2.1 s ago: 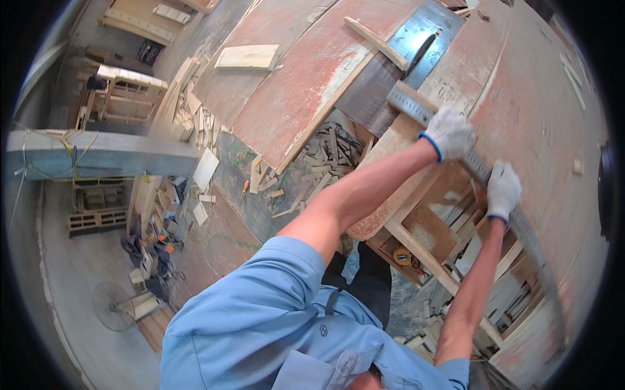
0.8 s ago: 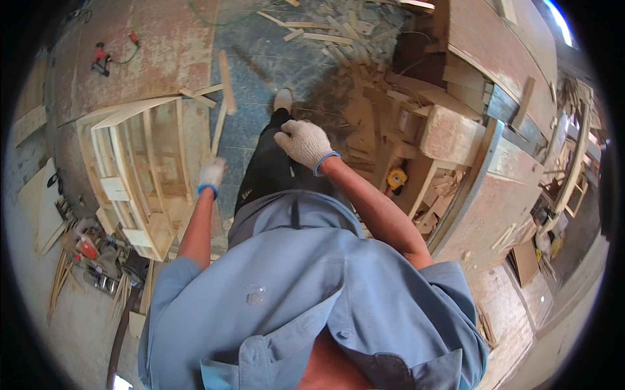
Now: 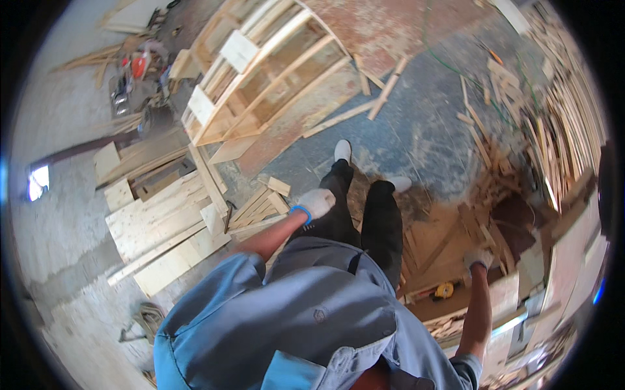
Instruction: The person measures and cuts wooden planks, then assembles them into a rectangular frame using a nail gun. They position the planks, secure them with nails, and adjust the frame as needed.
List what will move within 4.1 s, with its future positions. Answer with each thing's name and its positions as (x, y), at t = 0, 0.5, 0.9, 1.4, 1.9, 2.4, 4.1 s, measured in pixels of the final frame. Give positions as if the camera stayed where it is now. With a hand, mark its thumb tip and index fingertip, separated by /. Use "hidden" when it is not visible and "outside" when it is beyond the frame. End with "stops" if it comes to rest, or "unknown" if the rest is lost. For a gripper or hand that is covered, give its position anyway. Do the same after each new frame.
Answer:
left hand: (334, 198)/(331, 199) (211, 171)/(231, 164) (154, 176)/(158, 169) (260, 350)/outside unknown
right hand: (468, 253)/(476, 253) (380, 204)/(382, 212) (366, 199)/(364, 207) (395, 213)/(391, 220) (422, 218)/(422, 220) (450, 183)/(445, 190) outside

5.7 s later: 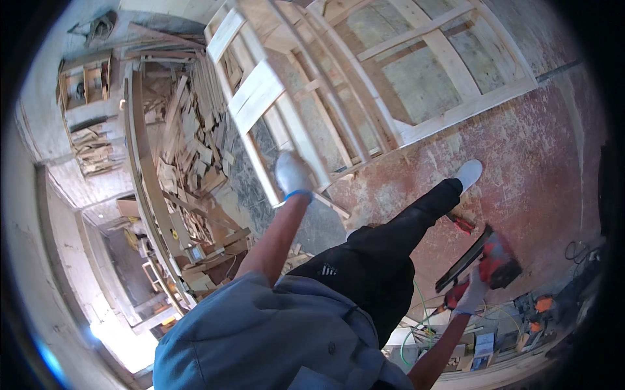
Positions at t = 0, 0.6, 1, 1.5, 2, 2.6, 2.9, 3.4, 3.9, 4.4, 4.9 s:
red pneumatic nail gun: (483, 265) (382, 309) (366, 309) (308, 275) (265, 228) (246, 224) (246, 215) (246, 180) (245, 153) (246, 156) (254, 149)
short pale wooden board: (256, 96) (256, 96) (256, 96) (256, 96) (258, 125) (250, 125) (291, 42) (338, 113) (305, 150) (308, 149) (314, 146)
left hand: (295, 160)/(295, 162) (308, 146)/(313, 150) (266, 150)/(266, 127) (265, 138)/(275, 112) (263, 141)/(273, 131) (252, 124)/(264, 113) (259, 16)/(277, 10) (350, 95)/(358, 98) (352, 116)/(349, 123) (355, 135)/(362, 134) (351, 133)/(362, 130)
right hand: (474, 268)/(475, 273) (373, 308)/(373, 313) (359, 306)/(358, 310) (304, 275)/(304, 279) (261, 222)/(261, 224) (242, 218)/(241, 218) (243, 210)/(241, 210) (238, 173)/(236, 176) (237, 147)/(237, 149) (238, 151)/(237, 152) (244, 147)/(243, 149)

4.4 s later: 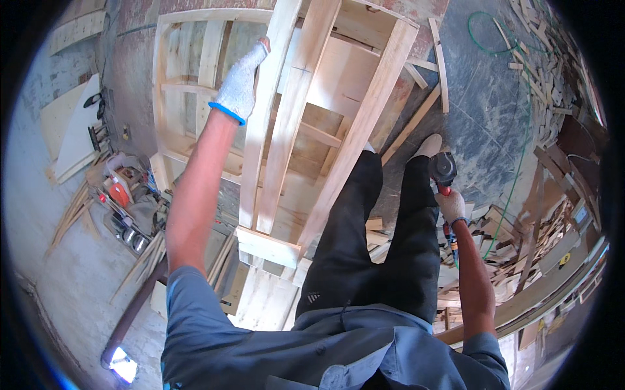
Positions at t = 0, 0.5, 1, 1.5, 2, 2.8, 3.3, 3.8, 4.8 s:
red pneumatic nail gun: (443, 183) (432, 177) (449, 170) (444, 141) (397, 136) (385, 136) (383, 136) (379, 137) (483, 160)
short pale wooden board: (334, 76) (332, 74) (320, 74) (284, 72) (265, 96) (227, 115) (185, 130) (183, 143) (332, 97)
left hand: (261, 40)/(276, 43) (260, 44)/(270, 45) (247, 45)/(254, 44) (225, 48)/(232, 45) (200, 54)/(213, 49) (178, 68)/(191, 59) (148, 89)/(165, 78) (159, 96)/(172, 86) (241, 45)/(240, 53)
right hand: (438, 196)/(441, 197) (430, 189)/(434, 190) (445, 180)/(447, 180) (457, 152)/(448, 156) (420, 143)/(391, 142) (413, 146)/(381, 148) (407, 144)/(393, 145) (410, 147)/(391, 160) (484, 170)/(477, 181)

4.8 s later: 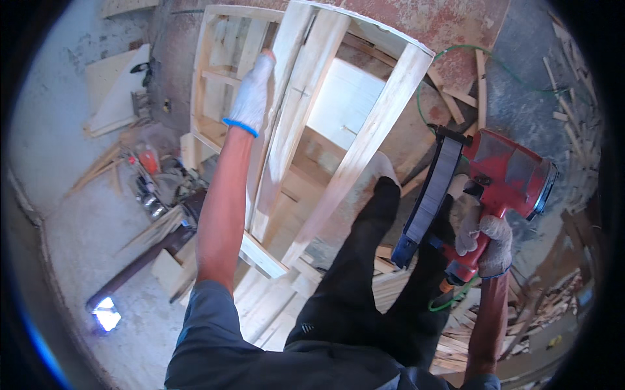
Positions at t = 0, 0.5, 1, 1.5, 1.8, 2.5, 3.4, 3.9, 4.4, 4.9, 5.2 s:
red pneumatic nail gun: (483, 190) (461, 192) (450, 181) (455, 194) (458, 213) (440, 215) (404, 117) (392, 122) (395, 143) (381, 132) (360, 79)
short pale wooden board: (342, 104) (345, 84) (350, 84) (349, 85) (351, 87) (342, 88) stops
left hand: (270, 47)/(274, 53) (297, 38)/(308, 67) (306, 39)/(314, 67) (306, 38)/(315, 64) (306, 38)/(314, 62) (305, 40)/(313, 67) (323, 46)/(325, 51) (327, 47)/(331, 51) (328, 46)/(331, 51) (305, 62)/(324, 80) (308, 60)/(325, 79)
right hand: (481, 200)/(474, 212) (433, 230)/(432, 241) (411, 207)/(412, 226) (415, 216)/(415, 235) (414, 236)/(414, 255) (396, 236)/(398, 257) (375, 171)/(375, 199) (366, 169)/(368, 198) (364, 181)/(372, 189) (359, 179)/(365, 185) (349, 133)/(363, 148)

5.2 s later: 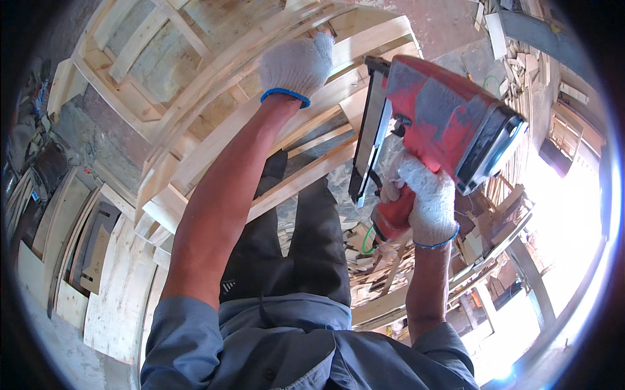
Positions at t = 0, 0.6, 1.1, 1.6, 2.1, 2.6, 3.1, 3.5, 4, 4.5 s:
red pneumatic nail gun: (430, 132) (421, 116) (406, 126) (413, 124) (417, 155) (373, 225) (356, 237) (351, 237) (345, 230) (339, 229)
left hand: (329, 39)/(312, 58) (328, 50)/(321, 55) (322, 50)/(318, 52) (325, 47)/(319, 53) (319, 47)/(311, 53) (310, 21)/(291, 32) (350, 101)/(357, 76) (371, 117)/(385, 95) (370, 115)/(387, 99) (364, 109)/(372, 101)
right hand: (398, 159)/(399, 171) (388, 144)/(392, 159) (379, 154)/(379, 165) (376, 156)/(380, 160) (385, 189)/(388, 194) (356, 240)/(355, 245) (344, 246)/(345, 247) (341, 246)/(342, 247) (336, 238)/(337, 239) (332, 235)/(333, 234)

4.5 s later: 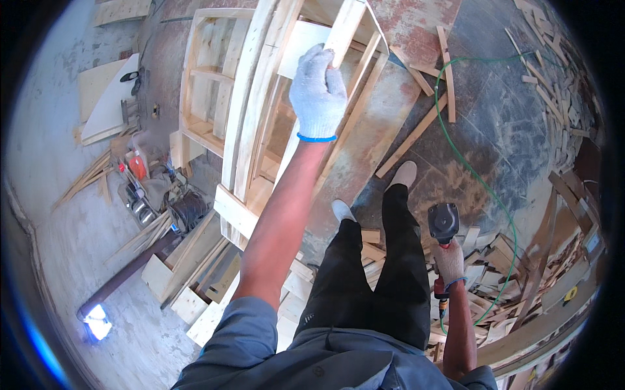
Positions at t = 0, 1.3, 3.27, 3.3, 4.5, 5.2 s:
red pneumatic nail gun: (443, 236) (415, 213) (387, 251) (386, 250) (395, 244) (383, 258)
short pale wooden board: (236, 212) (236, 212) (248, 208) (246, 210) (233, 226) (217, 223)
left hand: (330, 68)/(330, 55) (323, 105)/(313, 72) (232, 188)/(234, 179) (230, 190)/(233, 180) (232, 209)/(220, 198) (201, 206)/(202, 193)
right hand: (433, 244)/(438, 244) (412, 224)/(420, 219) (380, 259)/(385, 258) (378, 259)/(383, 257) (389, 256)/(394, 252) (375, 267)/(380, 266)

